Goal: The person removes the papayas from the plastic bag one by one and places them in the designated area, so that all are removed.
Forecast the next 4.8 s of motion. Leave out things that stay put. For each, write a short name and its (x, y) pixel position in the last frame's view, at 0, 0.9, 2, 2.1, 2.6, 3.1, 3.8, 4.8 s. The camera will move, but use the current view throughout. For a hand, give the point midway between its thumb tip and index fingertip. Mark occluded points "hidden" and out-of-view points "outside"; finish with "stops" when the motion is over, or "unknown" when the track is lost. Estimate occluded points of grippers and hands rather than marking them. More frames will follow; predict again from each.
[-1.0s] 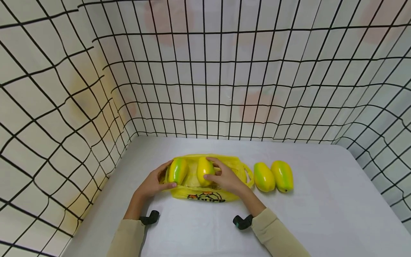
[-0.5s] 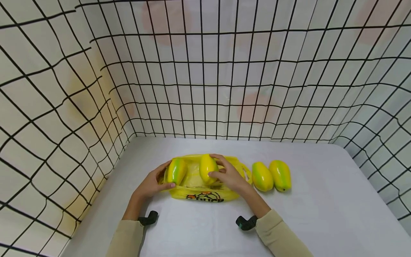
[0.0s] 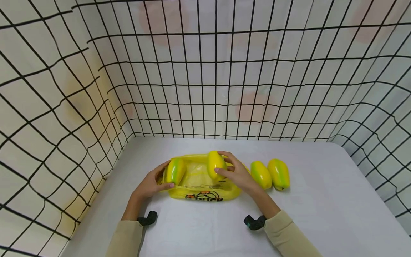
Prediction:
yellow papaya: (216, 166) (230, 163) (253, 161) (256, 161) (268, 162) (279, 162) (290, 163) (300, 166)
right hand: (219, 160) (231, 158) (256, 156) (258, 156) (271, 156) (284, 156) (294, 156) (303, 160)

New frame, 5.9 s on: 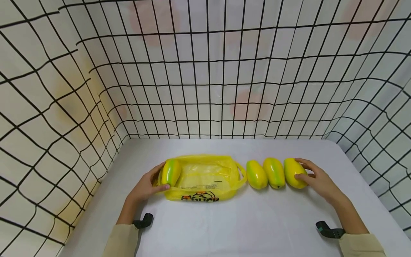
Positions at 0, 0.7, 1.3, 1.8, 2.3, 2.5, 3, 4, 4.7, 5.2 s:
right hand: (296, 166) (296, 168) (297, 167) (301, 165) (301, 159) (297, 157) (278, 156) (243, 154) (217, 161) (205, 165)

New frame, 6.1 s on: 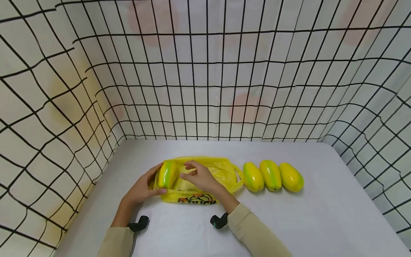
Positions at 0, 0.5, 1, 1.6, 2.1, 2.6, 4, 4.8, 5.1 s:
yellow papaya with green stripe: (168, 175) (168, 175) (168, 174) (171, 173) (181, 171) (192, 169) (217, 167) (230, 165) (236, 164)
right hand: (185, 169) (178, 171) (174, 170) (174, 169) (185, 167) (196, 165) (220, 162) (233, 161) (240, 159)

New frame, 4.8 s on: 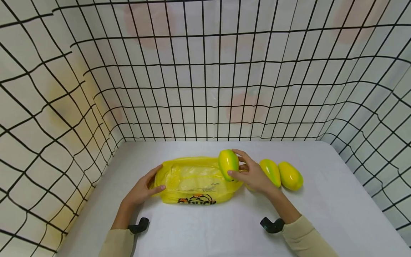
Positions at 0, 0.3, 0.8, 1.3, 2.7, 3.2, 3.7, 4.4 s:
yellow papaya with green stripe: (229, 165) (234, 164) (246, 163) (256, 163) (286, 164) (298, 165) (306, 166) (314, 170)
right hand: (232, 161) (239, 159) (250, 159) (261, 158) (292, 158) (303, 157) (311, 158) (318, 162)

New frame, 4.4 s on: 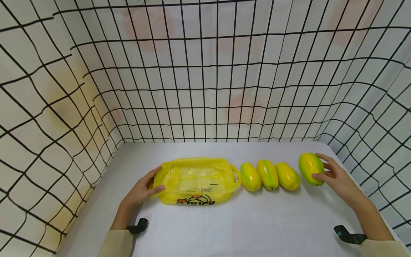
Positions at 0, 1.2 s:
yellow papaya with green stripe: (311, 169) (306, 177)
right hand: (315, 161) (311, 170)

